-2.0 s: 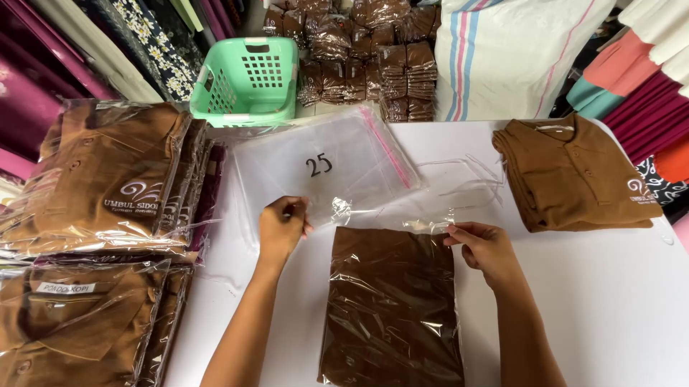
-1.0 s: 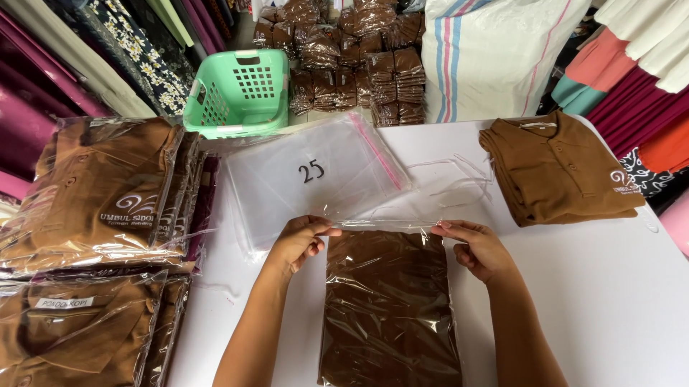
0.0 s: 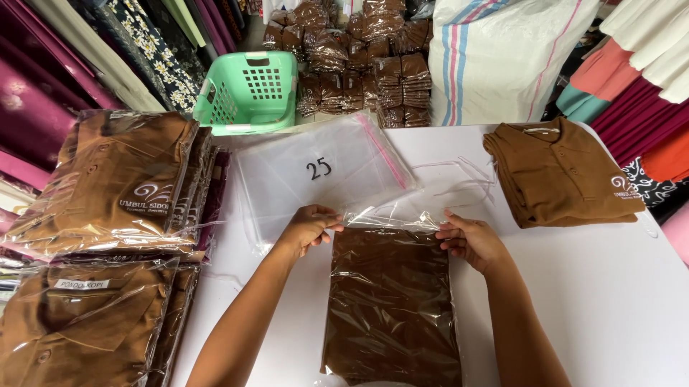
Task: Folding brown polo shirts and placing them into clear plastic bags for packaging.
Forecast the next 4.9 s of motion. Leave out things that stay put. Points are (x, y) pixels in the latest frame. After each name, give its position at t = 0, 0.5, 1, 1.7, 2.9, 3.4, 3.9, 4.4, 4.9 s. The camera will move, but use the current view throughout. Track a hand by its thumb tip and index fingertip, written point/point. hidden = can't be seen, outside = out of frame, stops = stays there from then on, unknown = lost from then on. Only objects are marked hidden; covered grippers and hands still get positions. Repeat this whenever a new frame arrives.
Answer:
left hand: (342, 217)/(333, 213) (338, 224)/(332, 223) (332, 205)/(333, 222) (340, 222)/(328, 222) (334, 228)/(330, 223) (336, 229)/(334, 223) (336, 237)/(331, 228) (315, 251)/(312, 247) (375, 244)/(362, 218)
right hand: (444, 212)/(439, 228) (441, 214)/(440, 228) (444, 230)/(441, 223) (440, 225)/(439, 223) (450, 221)/(445, 229) (441, 217)/(445, 222) (447, 239)/(451, 225) (448, 250)/(465, 239) (448, 255)/(464, 228)

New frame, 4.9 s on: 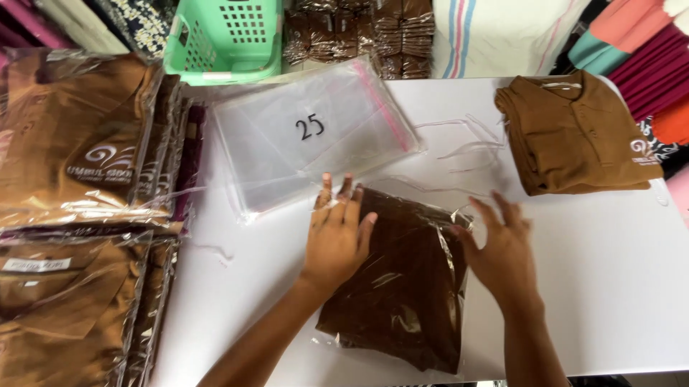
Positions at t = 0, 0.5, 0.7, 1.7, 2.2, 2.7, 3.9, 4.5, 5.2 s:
brown polo shirt in clear bag: (398, 277) (400, 280) (399, 279) (403, 234) (377, 268) (377, 268) (273, 290) (121, 290) (117, 286)
left hand: (375, 217)/(361, 186) (410, 251)/(407, 210) (411, 256)/(407, 213) (335, 230)/(316, 226) (314, 279)/(331, 265) (377, 263)/(360, 222) outside/(141, 363) outside outside
right hand: (453, 228)/(472, 198) (412, 259)/(417, 220) (411, 262)/(415, 223) (466, 229)/(483, 232) (466, 289)/(430, 271) (381, 277)/(381, 238) unknown

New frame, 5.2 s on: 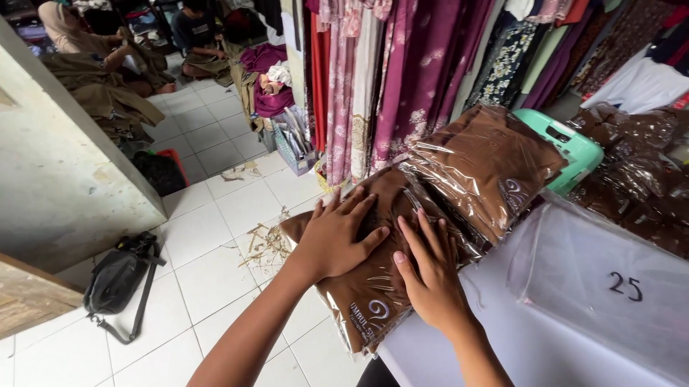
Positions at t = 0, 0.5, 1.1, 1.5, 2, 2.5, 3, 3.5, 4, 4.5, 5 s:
clear plastic bag: hidden hidden hidden hidden hidden hidden hidden hidden hidden (639, 297) (625, 299)
left hand: (387, 228)/(375, 190) outside/(579, 379) outside outside outside outside outside outside outside (568, 325)/(567, 296) (576, 303)/(575, 301)
right hand: (401, 255)/(400, 220) (583, 319)/(567, 301) outside outside outside outside outside outside outside outside outside

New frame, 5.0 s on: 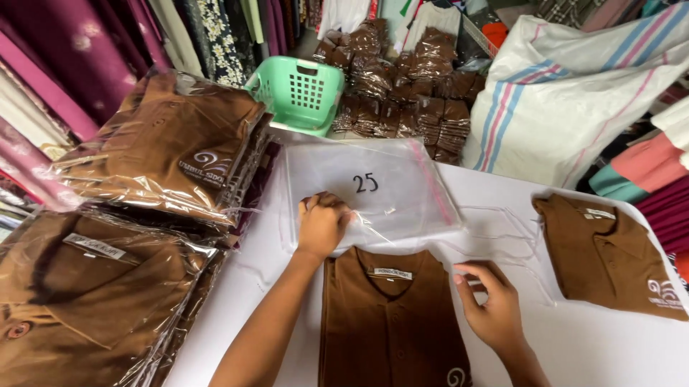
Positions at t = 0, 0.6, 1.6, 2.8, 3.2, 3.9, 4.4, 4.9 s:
clear plastic bag: (369, 191) (366, 191) (388, 220) (421, 250) (429, 238) (425, 235) (419, 223) (418, 186)
left hand: (348, 214)/(349, 213) (366, 221)/(358, 217) (377, 206)/(366, 197) (415, 261)/(383, 257) (407, 260)/(390, 234) (403, 278)/(415, 255) (409, 258)/(410, 237) (405, 184)/(418, 184)
right hand: (457, 275)/(453, 265) (429, 223)/(431, 219) (470, 228)/(457, 214) (443, 262)/(440, 262) (442, 271)/(439, 268) (440, 268)/(449, 270) (424, 281)/(413, 269) (450, 263)/(453, 273)

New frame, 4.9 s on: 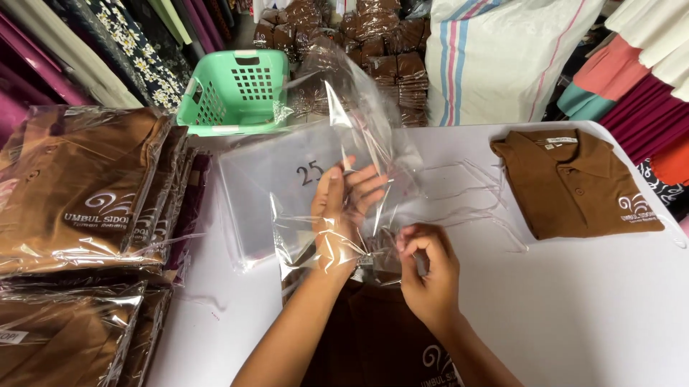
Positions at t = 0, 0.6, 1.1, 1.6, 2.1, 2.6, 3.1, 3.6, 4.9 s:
clear plastic bag: (342, 172) (350, 190) (343, 190) (319, 190) (317, 199) (304, 211) (320, 212) (328, 220) (357, 281)
left hand: (333, 171)/(352, 167) (374, 159)/(352, 135) (325, 144)/(332, 152) (306, 141)/(267, 108) (312, 141)/(272, 120) (321, 141)/(301, 156) (326, 145)/(335, 117) (403, 186)/(329, 117) (377, 285)/(381, 255)
right hand: (402, 244)/(405, 255) (390, 268)/(388, 277) (377, 285)/(375, 295) (382, 266)/(392, 265) (352, 307)/(345, 308) (364, 296)/(358, 301) (383, 286)/(365, 295) (385, 294)/(364, 291) (479, 202)/(473, 210)

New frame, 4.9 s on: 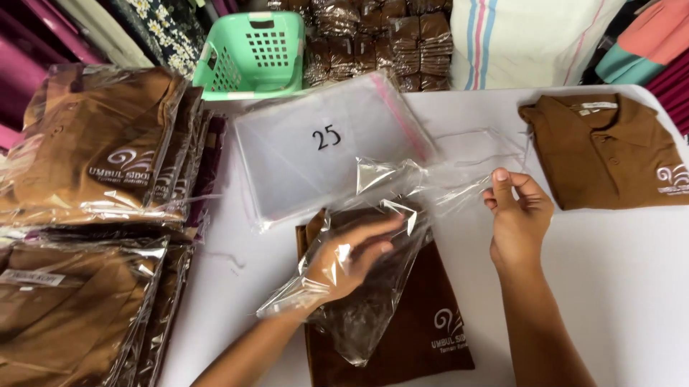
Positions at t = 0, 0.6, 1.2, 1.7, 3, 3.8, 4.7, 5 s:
folded brown polo shirt: (385, 301) (385, 301) (385, 301) (385, 301) (395, 290) (376, 256) (393, 258) (389, 255)
clear plastic bag: (371, 247) (370, 266) (359, 222) (313, 172) (303, 160) stops
left hand: (392, 251)/(397, 221) (387, 334)/(394, 261) (311, 225)/(329, 222) (299, 227)/(239, 167) (359, 289)/(342, 261) (341, 203)/(378, 199) (339, 178)/(352, 172) (341, 195)/(363, 175)
right hand: (502, 171)/(495, 179) (492, 176)/(487, 185) (504, 172)/(497, 184) (490, 176)/(475, 173) (458, 261)/(448, 239) (351, 225)/(400, 161) (403, 210)/(426, 180) (394, 195)/(422, 172)

